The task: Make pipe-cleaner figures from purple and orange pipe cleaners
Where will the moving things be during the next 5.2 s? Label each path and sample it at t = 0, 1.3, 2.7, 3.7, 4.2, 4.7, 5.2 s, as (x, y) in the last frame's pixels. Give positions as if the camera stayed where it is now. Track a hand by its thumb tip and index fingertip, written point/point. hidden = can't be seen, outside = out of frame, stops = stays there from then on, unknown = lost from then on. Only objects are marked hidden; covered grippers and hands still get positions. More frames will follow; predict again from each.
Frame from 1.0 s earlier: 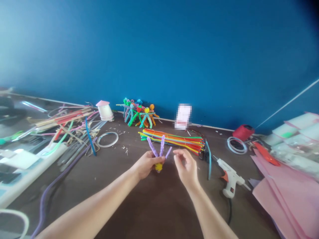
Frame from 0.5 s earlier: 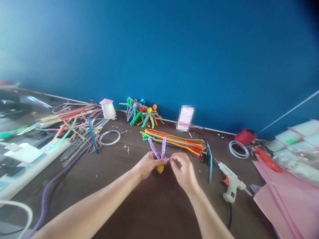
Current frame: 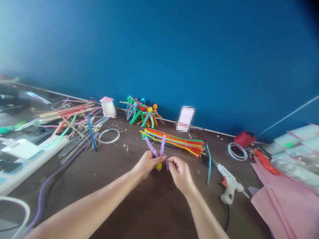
left hand: (167, 157)/(165, 159) (168, 161)/(165, 163) (166, 162)/(163, 164) (168, 160)/(166, 161) (167, 157)/(164, 159) (166, 161)/(163, 163) (170, 166)/(168, 167)
right hand: (169, 162)/(166, 165) (176, 157)/(175, 161) (172, 160)/(171, 165) (171, 161)/(169, 163) (170, 162)/(168, 164) (171, 161)/(170, 166) (173, 164)/(173, 168)

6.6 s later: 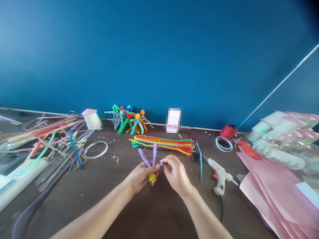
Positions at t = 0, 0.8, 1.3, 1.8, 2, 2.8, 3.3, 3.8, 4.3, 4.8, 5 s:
left hand: (160, 166)/(158, 170) (158, 162)/(157, 163) (158, 166)/(156, 168) (162, 175)/(160, 176) (162, 170)/(160, 171) (159, 165)/(158, 166) (163, 173)/(162, 175) (160, 165)/(157, 169) (159, 167)/(158, 169) (159, 165)/(158, 168) (157, 164)/(156, 165)
right hand: (165, 164)/(160, 164) (164, 166)/(161, 168) (164, 165)/(162, 167) (164, 172)/(165, 175) (165, 168)/(165, 168) (163, 168)/(162, 170) (164, 169)/(167, 173) (165, 167)/(160, 165) (163, 167)/(162, 168) (165, 163)/(162, 166) (167, 164)/(160, 162)

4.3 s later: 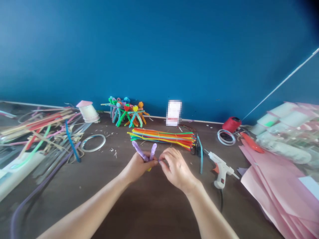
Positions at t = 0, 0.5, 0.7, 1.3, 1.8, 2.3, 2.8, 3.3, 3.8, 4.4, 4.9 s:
purple pipe-cleaner figure with yellow head: (149, 159) (149, 158) (148, 156) (148, 159) (148, 159) (152, 168) (147, 155) (152, 160) (153, 148) (164, 170) (158, 160)
left hand: (158, 161)/(156, 163) (158, 159)/(156, 161) (155, 158)/(155, 159) (156, 161)/(154, 162) (157, 162)/(154, 165) (157, 166)/(159, 169) (156, 156)/(154, 160) (153, 154)/(158, 158) (155, 149)/(156, 147) (168, 172)/(170, 174) (155, 159)/(161, 159)
right hand: (162, 160)/(161, 162) (164, 157)/(161, 160) (166, 158)/(159, 155) (161, 160)/(159, 162) (160, 162)/(159, 163) (160, 164)/(162, 167) (163, 159)/(162, 154) (162, 158)/(162, 160) (160, 154)/(162, 152) (175, 162)/(174, 152) (160, 171)/(160, 173)

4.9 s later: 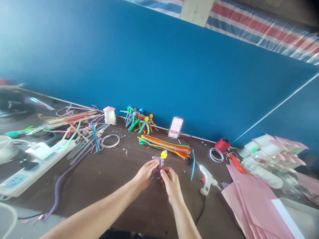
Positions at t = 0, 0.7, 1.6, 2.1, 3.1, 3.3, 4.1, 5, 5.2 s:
purple pipe-cleaner figure with yellow head: (160, 163) (162, 166) (163, 162) (161, 160) (159, 166) (154, 165) (155, 168) (157, 171) (158, 170)
light blue pipe cleaner: (194, 163) (194, 163) (194, 163) (194, 163) (194, 163) (194, 163) (189, 168) (171, 191) (170, 189)
right hand: (162, 170)/(161, 172) (162, 168)/(160, 175) (160, 165)/(158, 171) (161, 165)/(160, 174) (157, 174)/(153, 182) (171, 170)/(169, 175) (188, 155)/(186, 157) (164, 168)/(163, 167) (165, 168)/(163, 167)

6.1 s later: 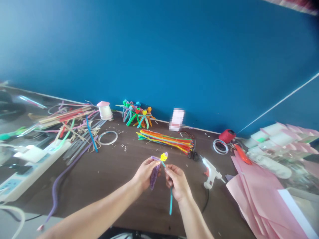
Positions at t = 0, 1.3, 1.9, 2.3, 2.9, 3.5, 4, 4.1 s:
purple pipe-cleaner figure with yellow head: (158, 167) (157, 167) (157, 166) (154, 163) (157, 168) (163, 177) (157, 170) (156, 170)
light blue pipe cleaner: (171, 188) (176, 179) (172, 171) (174, 182) (167, 173) (186, 177) (173, 189) (170, 189)
white hot glue gun: (211, 172) (184, 165) (179, 164) (207, 164) (209, 170) stops
left hand: (161, 162)/(159, 161) (160, 159)/(159, 159) (160, 158)/(158, 159) (156, 157)/(156, 157) (161, 161)/(160, 161) (165, 181)/(166, 183) (160, 162)/(159, 163) (160, 162)/(159, 163)
right hand: (165, 168)/(165, 170) (185, 176)/(187, 173) (180, 177)/(183, 173) (207, 171)/(210, 170) (168, 173)/(165, 175) (169, 169)/(169, 175) (164, 168)/(161, 173) (163, 169)/(160, 176)

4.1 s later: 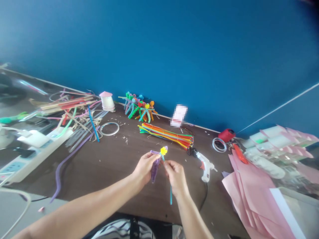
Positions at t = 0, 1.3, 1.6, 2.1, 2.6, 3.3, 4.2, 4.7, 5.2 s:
purple pipe-cleaner figure with yellow head: (157, 162) (159, 164) (161, 164) (160, 167) (161, 166) (159, 169) (159, 166) (158, 168) (155, 172)
light blue pipe cleaner: (170, 181) (163, 163) (172, 196) (177, 192) (165, 163) (168, 164) (175, 191) (161, 164) (166, 168)
left hand: (161, 155)/(160, 156) (161, 157)/(159, 157) (165, 158)/(162, 159) (162, 162)/(165, 154) (163, 160)/(161, 156) (161, 164)/(159, 161) (160, 159)/(158, 155) (160, 160)/(157, 156) (158, 167)/(159, 162)

